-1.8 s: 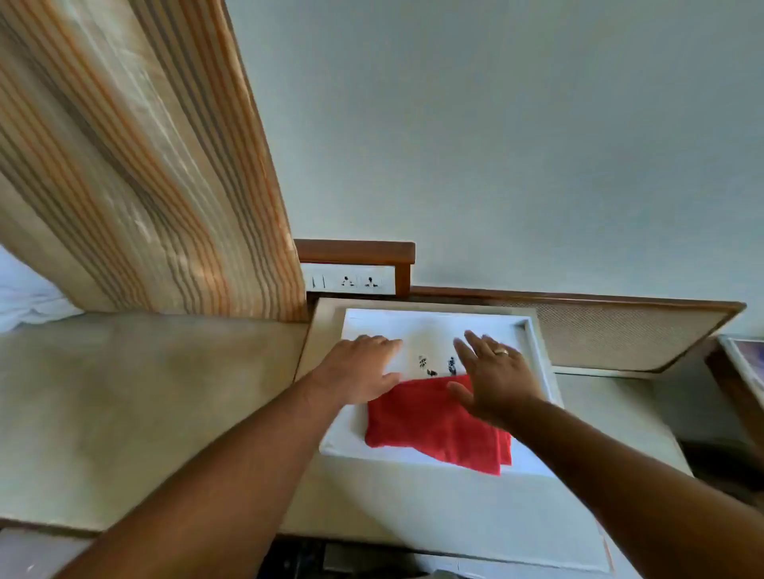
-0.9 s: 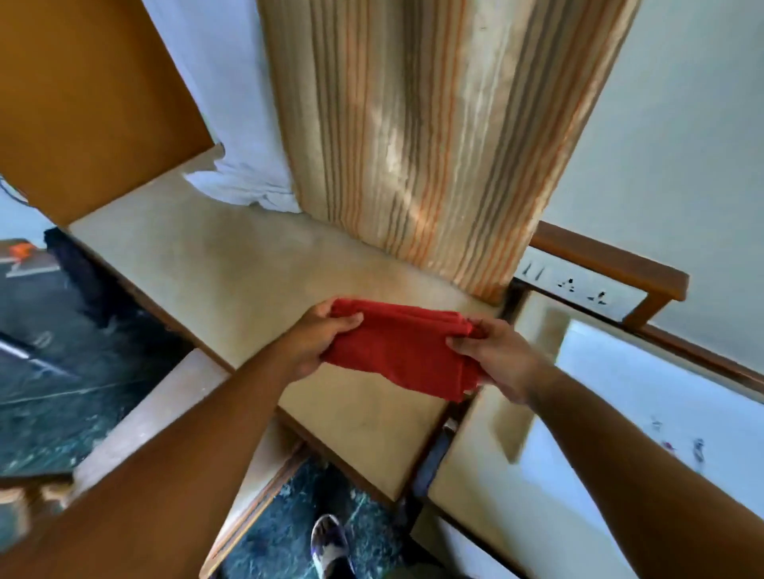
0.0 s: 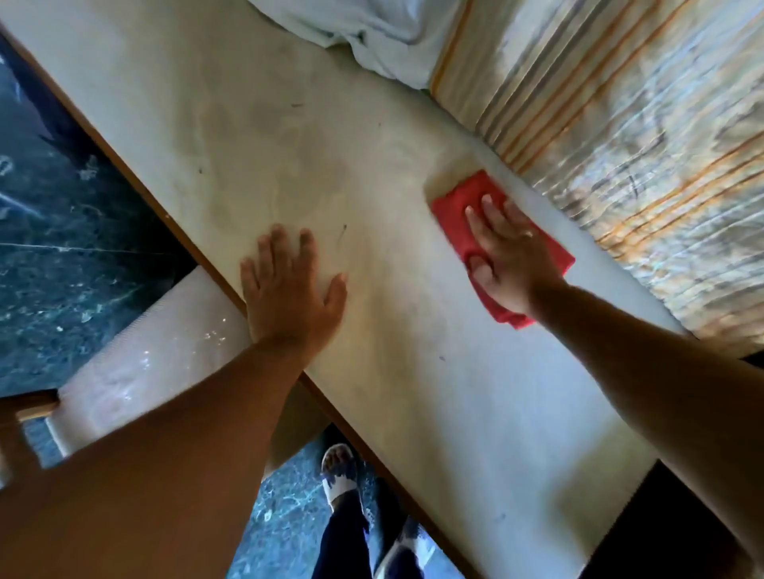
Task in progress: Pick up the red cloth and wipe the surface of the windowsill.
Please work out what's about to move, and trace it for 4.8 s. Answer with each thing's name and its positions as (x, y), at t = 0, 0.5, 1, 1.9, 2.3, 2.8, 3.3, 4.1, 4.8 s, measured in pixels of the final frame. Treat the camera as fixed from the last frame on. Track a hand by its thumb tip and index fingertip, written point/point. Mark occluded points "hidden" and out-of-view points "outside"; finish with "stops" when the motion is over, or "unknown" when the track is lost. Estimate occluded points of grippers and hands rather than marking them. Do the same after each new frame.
red cloth: (499, 247) (526, 301) (529, 427) (536, 352) (547, 267) (486, 235) (395, 167) (349, 145) (191, 217)
left hand: (337, 279)/(303, 233) (337, 278)/(302, 233) (379, 307)/(344, 257) (375, 310)/(347, 265) (379, 307)/(348, 263) (377, 318)/(348, 277) (213, 142)/(180, 103) (164, 87)/(133, 55) (163, 85)/(133, 51)
right hand: (472, 262)/(470, 218) (496, 306)/(497, 260) (473, 422)/(501, 375) (478, 353)/(495, 306) (505, 263)/(514, 222) (443, 217)/(471, 198) (356, 142)/(374, 108) (321, 124)/(338, 84) (160, 232)/(145, 185)

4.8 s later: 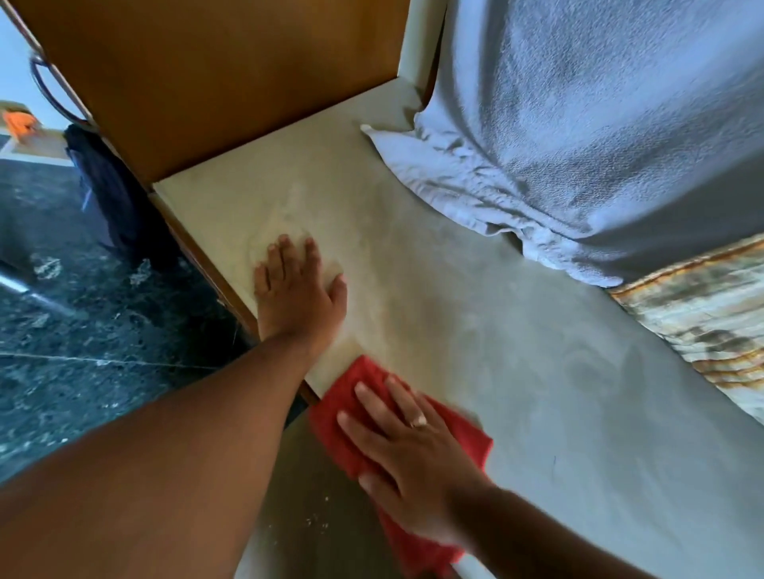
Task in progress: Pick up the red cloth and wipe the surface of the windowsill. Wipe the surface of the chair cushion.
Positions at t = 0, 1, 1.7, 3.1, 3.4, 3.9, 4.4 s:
red cloth: (396, 460) outside outside outside outside (334, 541) (330, 497)
left hand: (336, 278)/(302, 240) (339, 278)/(305, 242) (471, 335)/(429, 294) outside/(399, 554) outside (182, 577)/(149, 554) outside/(157, 551)
right hand: (356, 477)/(338, 414) (578, 574)/(555, 506) (752, 563)/(734, 490) outside outside (339, 555)/(365, 498) (298, 470)/(306, 439)

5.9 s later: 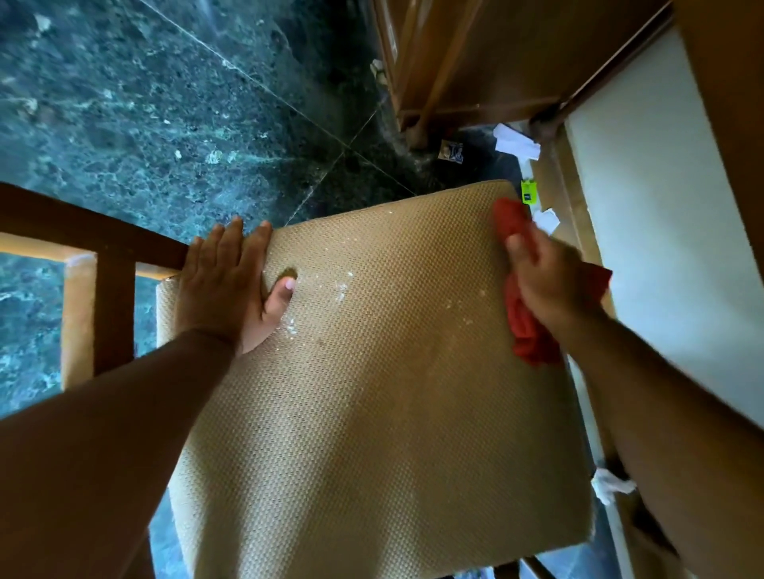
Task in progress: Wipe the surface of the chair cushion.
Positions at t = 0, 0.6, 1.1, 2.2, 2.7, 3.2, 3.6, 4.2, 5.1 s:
red cloth: (537, 289) (549, 362) (375, 373) (390, 350) (404, 494) (351, 258) (304, 323) (352, 392) (567, 294)
left hand: (286, 275)/(256, 229) (286, 277)/(255, 230) (269, 268)/(260, 227) (265, 257)/(265, 231) (255, 283)/(234, 244) (259, 406)/(195, 371) (258, 404)/(194, 369) (252, 406)/(193, 367) (341, 321)/(304, 268)
right hand: (513, 231)/(522, 214) (570, 291)/(552, 303) (310, 418)/(311, 388) (359, 289)/(367, 299) (353, 508)/(342, 486) (258, 282)/(261, 254) (254, 260)/(264, 272) (321, 356)/(346, 362) (543, 235)/(535, 247)

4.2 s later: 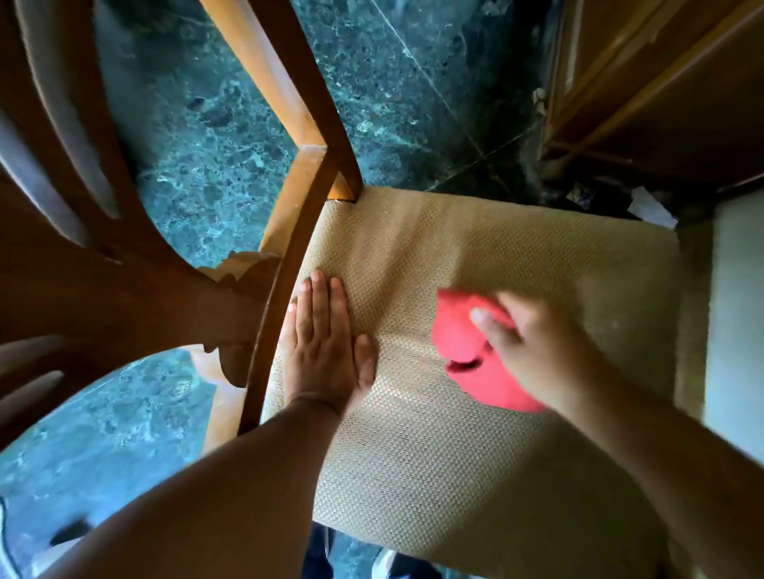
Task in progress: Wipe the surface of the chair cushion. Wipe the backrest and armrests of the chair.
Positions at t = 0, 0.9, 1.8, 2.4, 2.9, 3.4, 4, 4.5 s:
red cloth: (482, 352) (729, 352) (610, 412) (583, 459) (550, 494) (513, 521) (527, 552) hidden
left hand: (361, 335)/(328, 281) (467, 295)/(452, 235) (469, 294)/(454, 236) (467, 295)/(454, 237) (468, 295)/(456, 237) (468, 297)/(455, 239) (455, 312)/(458, 245) unknown
right hand: (471, 307)/(482, 325) (730, 283)/(706, 295) (549, 396)/(546, 411) (553, 407)/(551, 412) (498, 473)/(504, 474) (455, 534)/(443, 517) (456, 514)/(459, 527) unknown

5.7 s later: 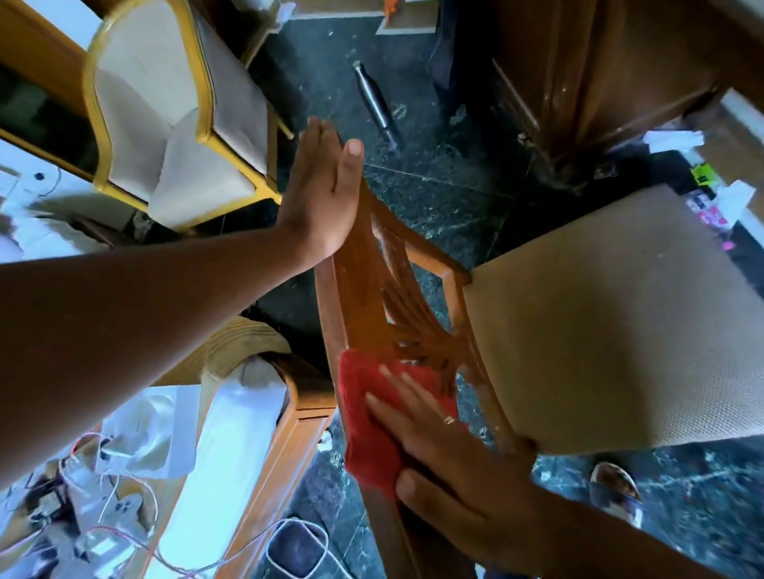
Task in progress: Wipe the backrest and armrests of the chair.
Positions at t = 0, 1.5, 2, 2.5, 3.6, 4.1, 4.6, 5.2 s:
red cloth: (382, 415) (380, 416) (388, 442) (418, 482) (343, 180) (353, 193) (348, 186) (330, 212)
left hand: (351, 144)/(327, 126) (370, 183)/(311, 131) (353, 247)/(305, 220) (349, 249)/(312, 230) (316, 219)/(305, 181) (313, 219)/(301, 181) (313, 222)/(301, 178) (307, 102)/(302, 50)
right hand: (383, 446)/(362, 380) (390, 447)/(370, 384) (369, 443)/(362, 373) (404, 481)/(396, 407) (331, 158)/(334, 121) (336, 147)/(344, 123) (319, 140)/(325, 108) (320, 217)/(304, 164)

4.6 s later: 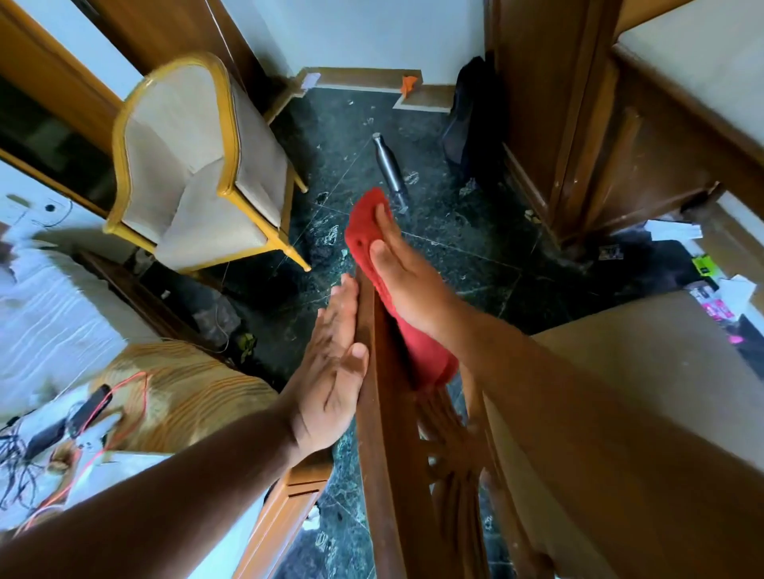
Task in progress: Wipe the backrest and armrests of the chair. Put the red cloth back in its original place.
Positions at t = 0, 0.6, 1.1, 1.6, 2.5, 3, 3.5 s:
red cloth: (392, 289) (378, 324) (346, 434) (350, 484) outside outside hidden
left hand: (364, 340)/(347, 282) (360, 207)/(357, 156) (377, 219)/(383, 179) (376, 213)/(382, 176) outside/(502, 570) outside unknown
right hand: (370, 246)/(375, 211) (368, 329)/(356, 273) (352, 468)/(327, 394) (344, 538)/(325, 483) outside outside unknown

